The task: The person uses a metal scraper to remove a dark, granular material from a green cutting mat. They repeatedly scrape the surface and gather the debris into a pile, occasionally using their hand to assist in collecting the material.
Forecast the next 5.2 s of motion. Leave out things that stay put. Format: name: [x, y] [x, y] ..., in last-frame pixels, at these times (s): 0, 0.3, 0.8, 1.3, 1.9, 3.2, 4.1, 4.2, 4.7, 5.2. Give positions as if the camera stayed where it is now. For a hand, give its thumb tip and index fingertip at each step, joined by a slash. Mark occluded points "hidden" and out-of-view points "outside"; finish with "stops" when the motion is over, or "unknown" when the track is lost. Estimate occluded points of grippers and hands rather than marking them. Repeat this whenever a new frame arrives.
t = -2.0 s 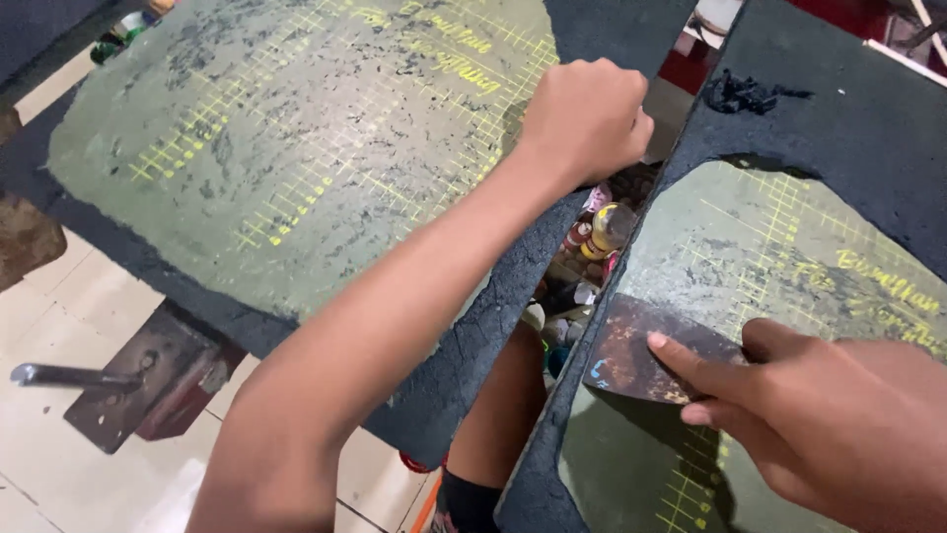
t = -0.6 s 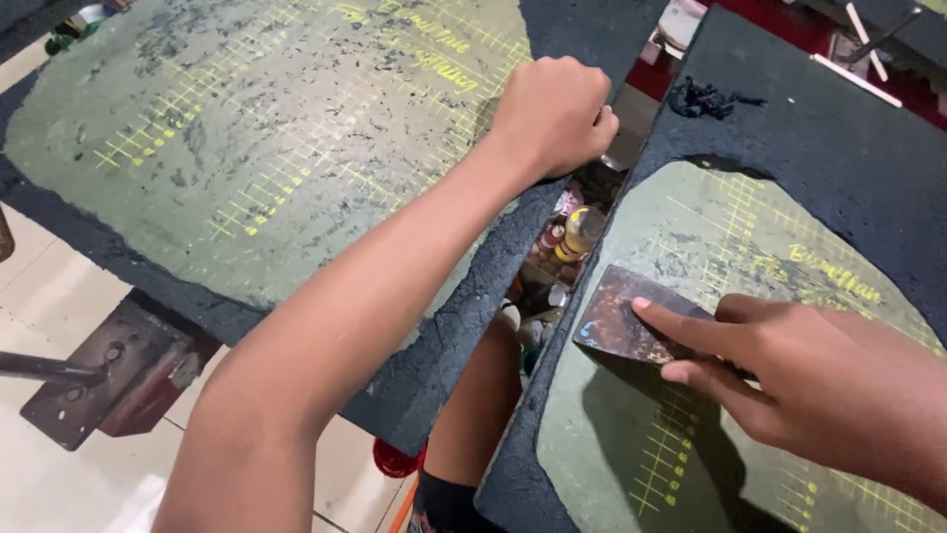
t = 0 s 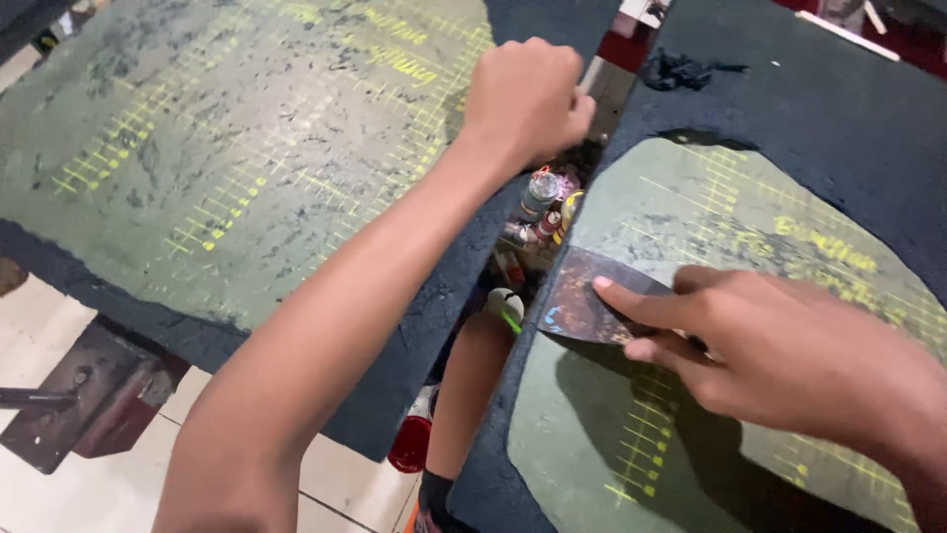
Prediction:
rusty metal scraper with paint-stained handle: [632, 308] [648, 315] [802, 320] [629, 440] [621, 445] [618, 451] [639, 485] [644, 492] [695, 506] [643, 497]
left hand: [568, 89]/[543, 108] [574, 87]/[541, 111] [595, 101]/[560, 120] [915, 279]/[779, 288] outside/[538, 499] outside/[532, 492] [518, 529]/[530, 491] [518, 529]/[531, 492] outside/[528, 490] [580, 491]/[614, 394]
right hand: [637, 353]/[598, 286] [663, 371]/[614, 286] [783, 406]/[768, 245] [635, 480]/[632, 366] [633, 501]/[614, 372] [638, 512]/[607, 380] outside/[630, 426] outside/[637, 437] outside/[678, 432] [603, 485]/[620, 427]

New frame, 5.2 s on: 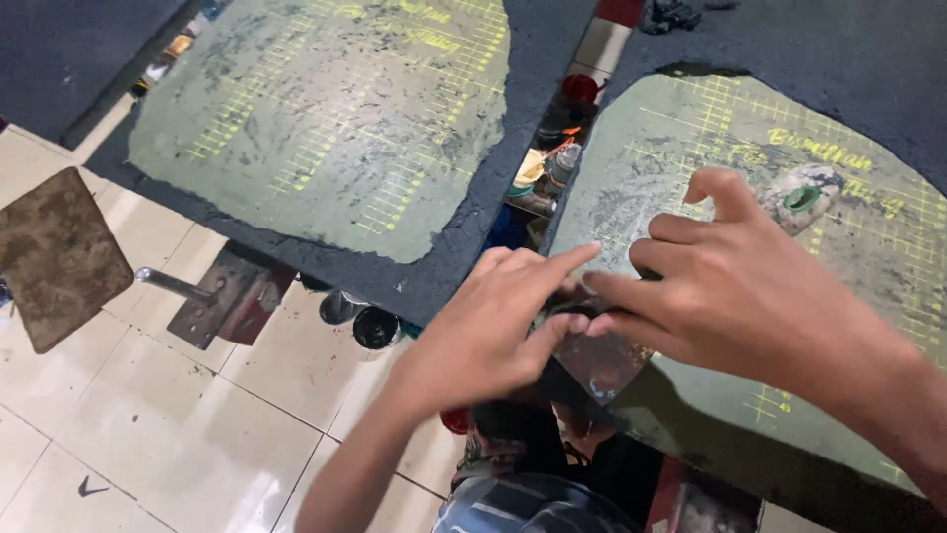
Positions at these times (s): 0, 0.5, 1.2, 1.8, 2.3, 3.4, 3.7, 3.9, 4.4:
rusty metal scraper with paint-stained handle: [629, 329] [664, 286] [655, 295] [649, 298] [632, 301] [652, 303] [643, 310] [652, 311] [670, 316]
left hand: [576, 321]/[598, 248] [594, 294]/[608, 303] [652, 330]/[585, 290] [651, 330]/[613, 333] [592, 312]/[600, 306] [600, 327]/[603, 312] [633, 343]/[613, 326] [599, 335]/[609, 326] [654, 339]/[651, 331]
right hand: [601, 331]/[612, 288] [757, 132]/[852, 23] [755, 147]/[809, 207] [766, 162]/[808, 220] [763, 144]/[804, 217] [773, 160]/[832, 216] [765, 182]/[827, 232] [783, 175]/[840, 232] [792, 158]/[857, 234]

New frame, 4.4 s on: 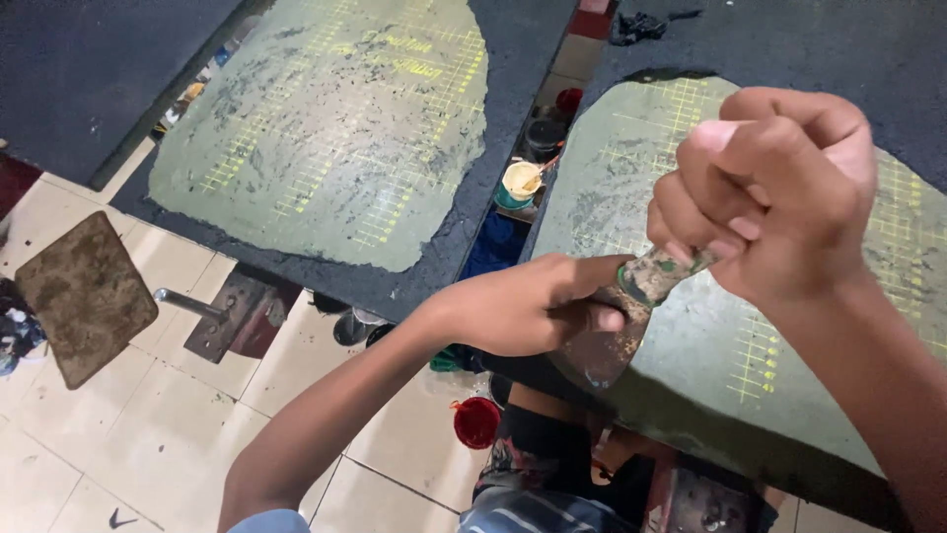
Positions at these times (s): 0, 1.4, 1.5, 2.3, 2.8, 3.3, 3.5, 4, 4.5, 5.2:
rusty metal scraper with paint-stained handle: [629, 292] [639, 283] [644, 281] [611, 290] [629, 283] [609, 254] [599, 279] [609, 292] [736, 295] [753, 338]
left hand: [622, 317]/[620, 311] [598, 310]/[629, 316] [620, 311]/[613, 313] [587, 323]/[605, 303] [598, 318]/[586, 304] [615, 272]/[602, 287] [600, 311]/[586, 295] [572, 333]/[592, 309] [742, 244]/[740, 252] [621, 152]/[613, 95]
right hand: [711, 137]/[775, 200] [719, 141]/[788, 188] [689, 137]/[751, 201] [682, 160]/[734, 205] [703, 139]/[760, 196] [685, 128]/[746, 173] [683, 151]/[739, 197] [663, 174]/[689, 222] unknown

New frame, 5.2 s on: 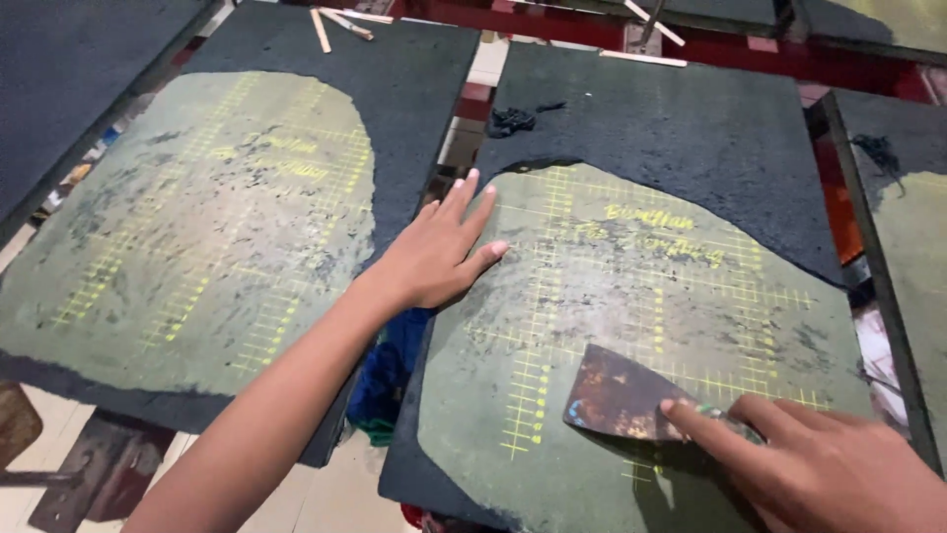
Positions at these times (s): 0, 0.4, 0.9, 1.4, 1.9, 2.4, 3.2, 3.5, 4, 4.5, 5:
rusty metal scraper with paint-stained handle: [654, 406] [698, 360] [692, 342] [741, 307] [737, 280] [723, 269] [730, 288] [727, 281] [807, 269] [800, 251] [758, 223]
right hand: [721, 483]/[670, 401] [763, 473]/[710, 370] [765, 417]/[712, 345] [809, 352]/[813, 383] [813, 331]/[793, 359] [795, 299]/[781, 333] [800, 316]/[786, 348] [811, 315]/[729, 294] [848, 314]/[837, 278] [820, 230]/[853, 240] [767, 190]/[806, 198]

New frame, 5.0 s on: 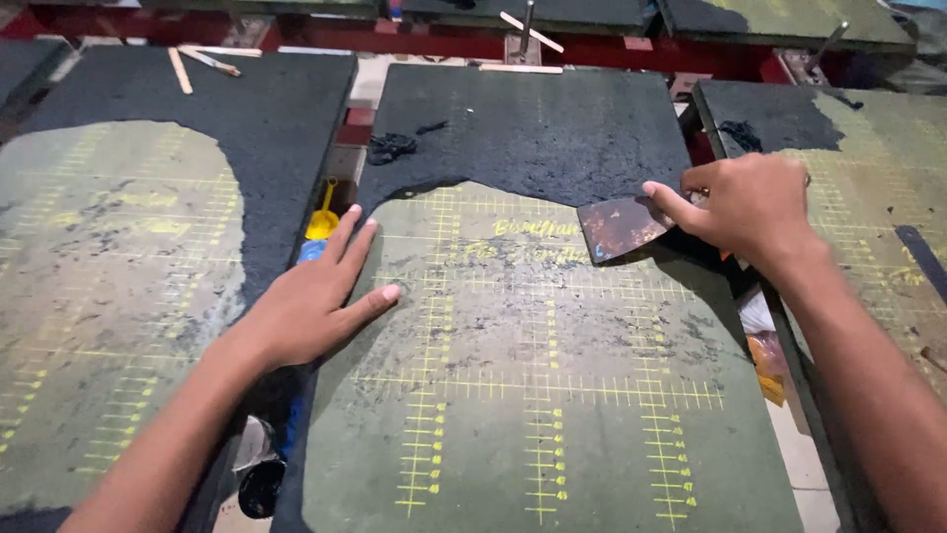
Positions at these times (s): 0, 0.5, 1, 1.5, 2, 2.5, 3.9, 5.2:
rusty metal scraper with paint-stained handle: [645, 221] [638, 219] [626, 216] [623, 218] [611, 218] [637, 220] [632, 219] [623, 226]
right hand: [646, 190]/[685, 192] [630, 188]/[674, 186] [623, 182]/[671, 194] [621, 182]/[662, 193] [610, 179]/[643, 182] [636, 190]/[672, 174] [637, 179]/[669, 180] [627, 181]/[656, 197]

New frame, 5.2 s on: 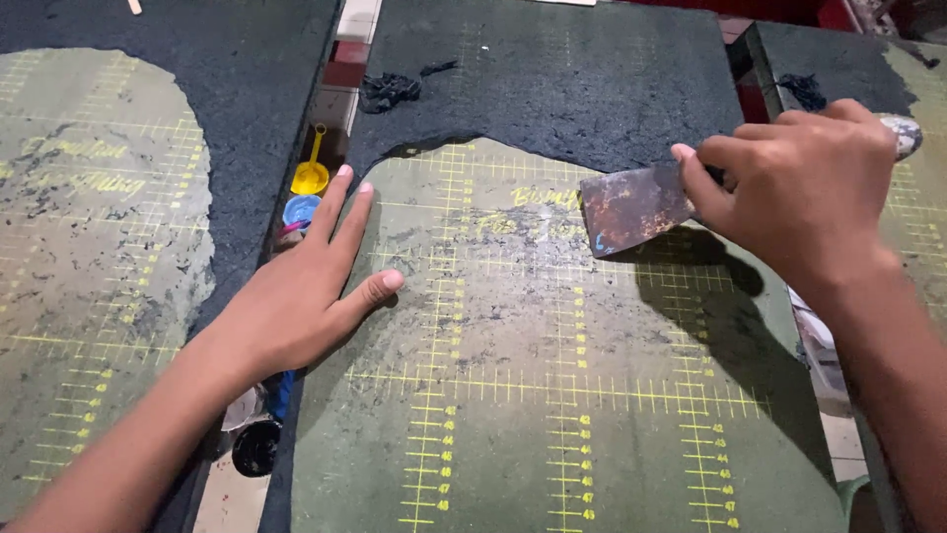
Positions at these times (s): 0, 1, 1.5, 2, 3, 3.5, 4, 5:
rusty metal scraper with paint-stained handle: [663, 200] [667, 197] [684, 205] [665, 210] [657, 215] [660, 218] [661, 219] [724, 316]
left hand: [400, 275]/[369, 186] [403, 276]/[370, 186] [405, 278]/[371, 188] [407, 276]/[371, 185] [406, 276]/[373, 183] [403, 277]/[371, 185] [406, 278]/[371, 187] [551, 265]/[549, 249]
right hand: [675, 145]/[707, 166] [684, 143]/[722, 176] [697, 155]/[728, 156] [678, 164]/[715, 204] [670, 172]/[708, 207] [673, 173]/[699, 196] [676, 173]/[704, 199] [778, 321]/[708, 280]

